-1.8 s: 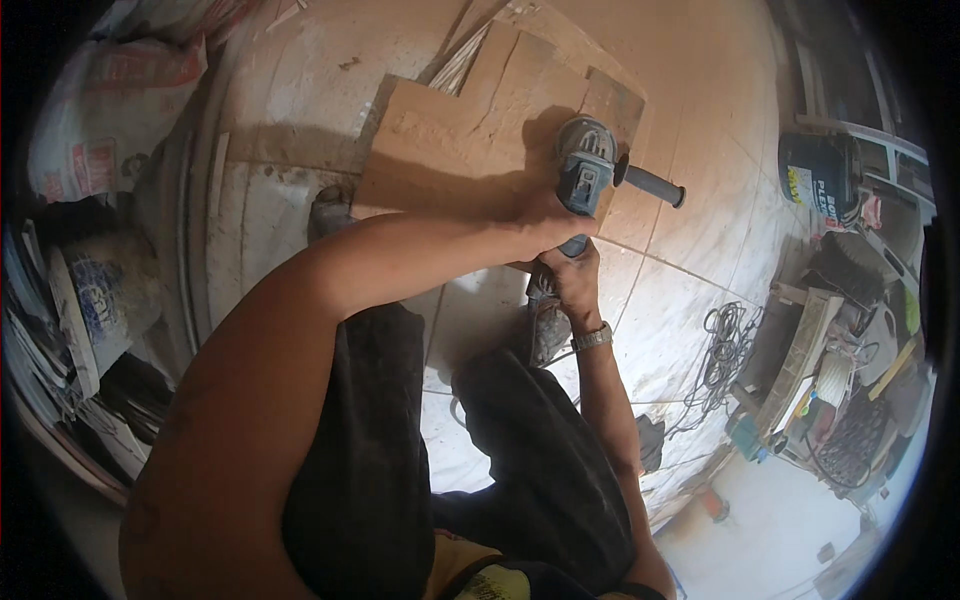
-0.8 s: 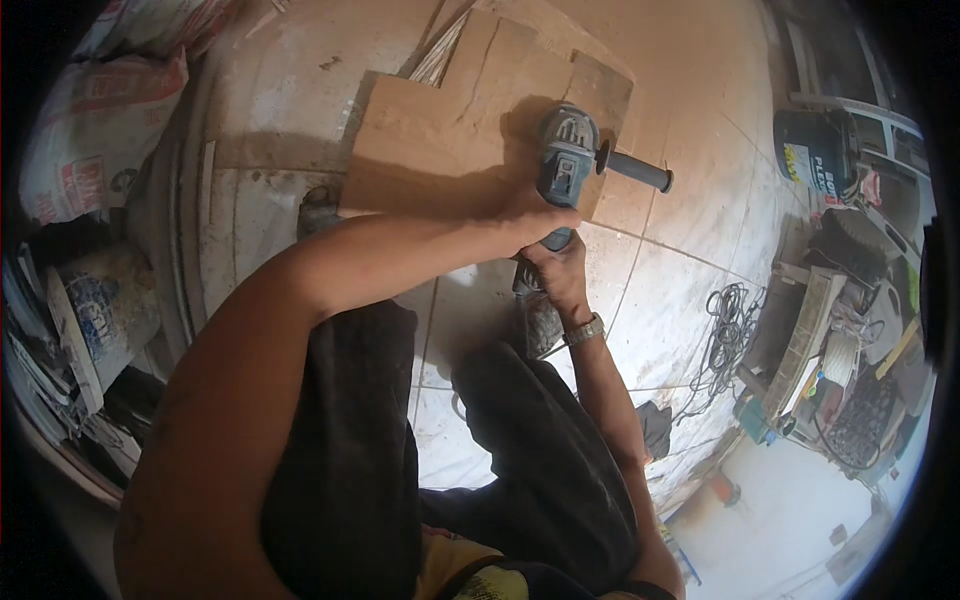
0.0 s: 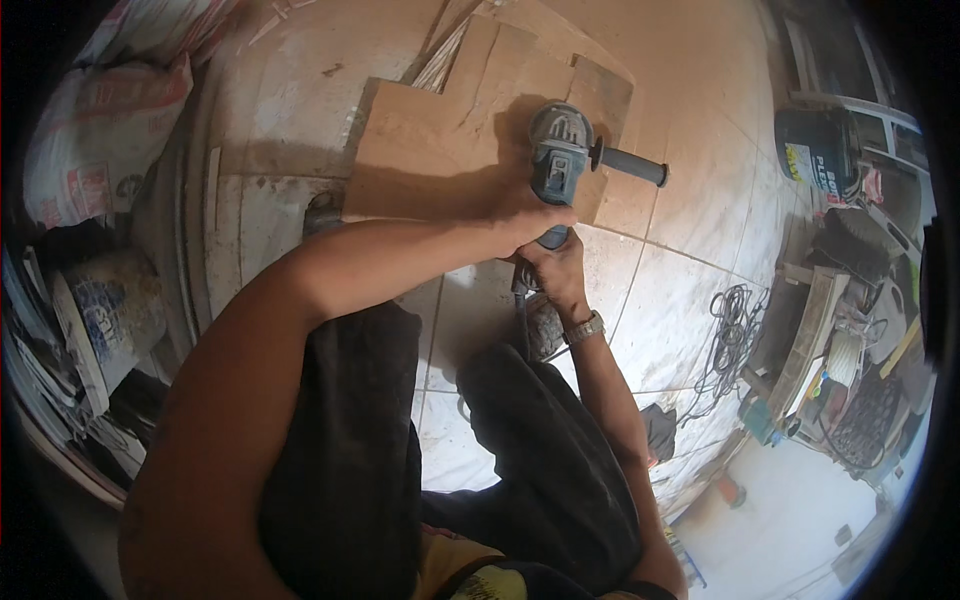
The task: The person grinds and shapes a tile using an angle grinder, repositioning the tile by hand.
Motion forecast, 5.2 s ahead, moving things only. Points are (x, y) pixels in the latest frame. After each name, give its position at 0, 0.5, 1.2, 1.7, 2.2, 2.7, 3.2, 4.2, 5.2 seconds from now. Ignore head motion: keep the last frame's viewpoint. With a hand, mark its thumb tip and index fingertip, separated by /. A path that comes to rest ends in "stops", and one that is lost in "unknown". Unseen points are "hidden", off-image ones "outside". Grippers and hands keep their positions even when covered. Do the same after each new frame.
blue-gray angle grinder: (557, 171) (542, 164) (546, 154) (550, 153) (563, 159) (556, 161) (571, 172) (575, 169) (572, 178)
left hand: (572, 218)/(565, 211) (562, 208)/(554, 201) (570, 199)/(565, 203) (569, 195)/(559, 195) (576, 203)/(567, 201) (568, 206)/(559, 205) (577, 224)/(567, 216) (589, 215)/(580, 215) (580, 225)/(570, 222)
right hand: (517, 242)/(529, 226) (507, 237)/(523, 219) (510, 224)/(523, 208) (513, 225)/(523, 207) (521, 227)/(526, 216) (514, 231)/(523, 218) (526, 237)/(533, 226) (526, 230)/(531, 222) (529, 242)/(534, 231)

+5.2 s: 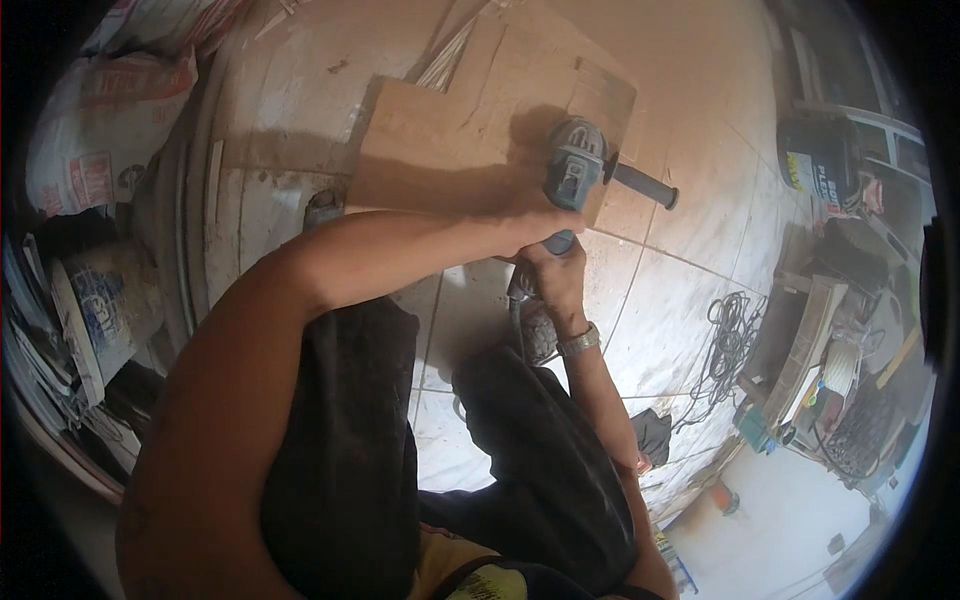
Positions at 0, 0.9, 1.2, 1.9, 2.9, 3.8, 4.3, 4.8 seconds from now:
blue-gray angle grinder: (570, 180) (569, 182) (543, 173) (556, 171) (572, 148) (553, 137) (549, 142) (543, 144)
left hand: (577, 227)/(567, 224) (584, 230)/(573, 227) (564, 222)/(557, 219) (568, 214)/(559, 221) (581, 190)/(571, 192) (564, 178)/(557, 179) (559, 188)/(549, 190) (557, 186)/(547, 184)
right hand: (525, 244)/(531, 233) (521, 242)/(529, 231) (506, 241)/(511, 232) (512, 239)/(523, 226) (531, 209)/(535, 201) (513, 200)/(518, 191) (507, 207)/(511, 197) (509, 212)/(514, 199)

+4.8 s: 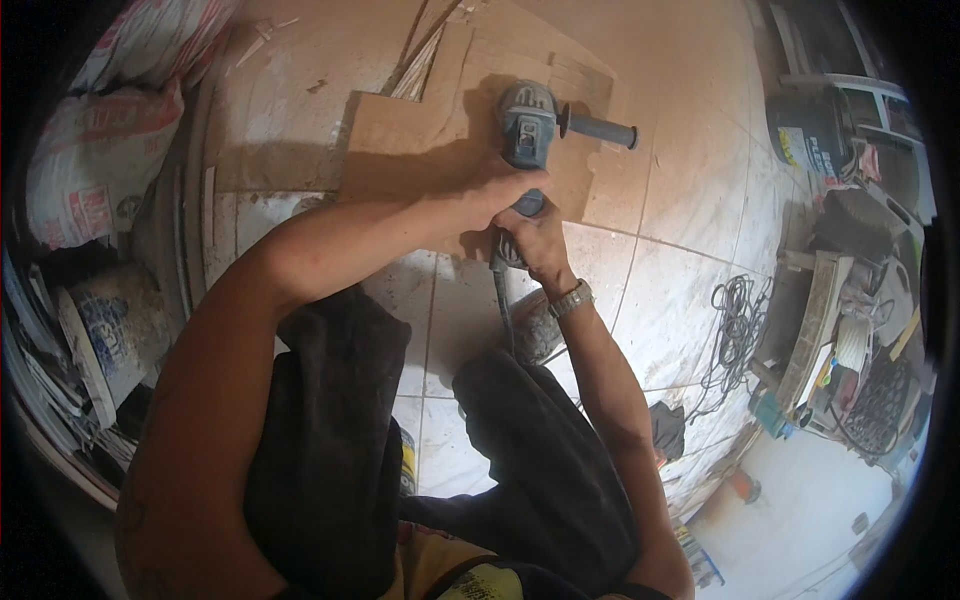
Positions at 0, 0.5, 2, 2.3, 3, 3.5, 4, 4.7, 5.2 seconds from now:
blue-gray angle grinder: (526, 142) (545, 144) (542, 161) (531, 154) (540, 165) (536, 170) (538, 163) (563, 130) (541, 121)
left hand: (544, 183)/(535, 182) (558, 183)/(556, 192) (556, 202)/(543, 203) (557, 202)/(550, 207) (559, 210)/(551, 212) (555, 213)/(545, 215) (550, 203)/(543, 204) (578, 170)/(567, 175) (562, 159)/(558, 165)
right hand: (497, 213)/(502, 200) (507, 212)/(512, 203) (504, 229)/(507, 218) (502, 224)/(505, 216) (505, 235)/(509, 224) (499, 243)/(508, 228) (501, 232)/(507, 221) (524, 193)/(526, 189) (507, 190)/(513, 181)

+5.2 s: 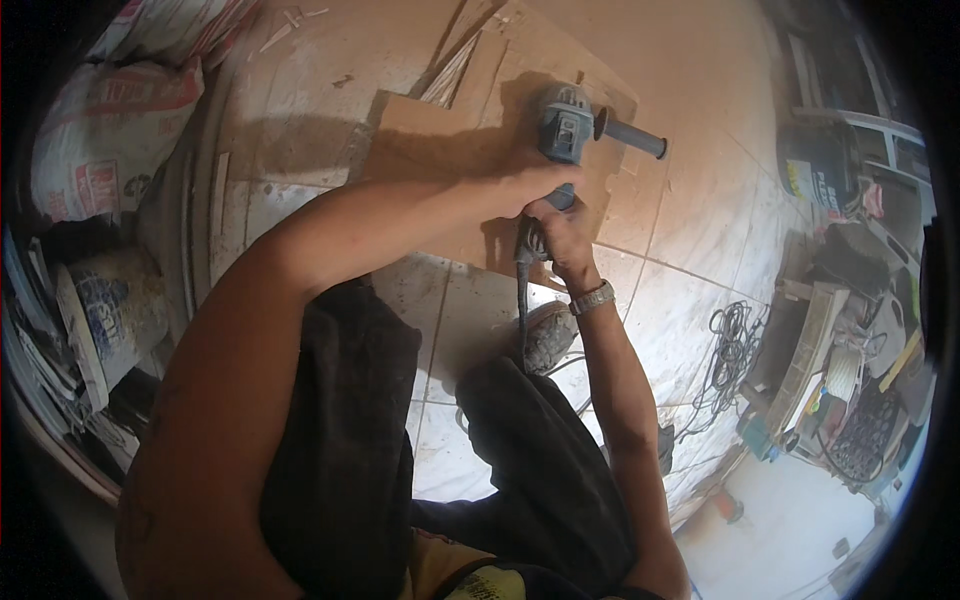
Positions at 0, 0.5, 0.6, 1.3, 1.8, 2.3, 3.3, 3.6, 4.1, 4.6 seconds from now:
blue-gray angle grinder: (564, 141) (564, 147) (558, 145) (565, 156) (575, 157) (576, 157) (574, 167) (548, 164) stops
left hand: (581, 180)/(576, 185) (582, 187)/(576, 194) (580, 185)/(572, 196) (587, 198)/(580, 204) (582, 203)/(570, 208) (596, 200)/(585, 202) (581, 205)/(570, 208) (564, 209)/(555, 218) (567, 213)/(559, 220) (563, 222)/(554, 229)
right hand: (526, 206)/(531, 198) (527, 208)/(528, 201) (524, 208)/(525, 201) (527, 217)/(529, 208) (537, 217)/(536, 211) (536, 213)/(536, 205) (528, 228)/(529, 217) (515, 228)/(518, 221) (513, 231)/(518, 220) (508, 236)/(514, 224)

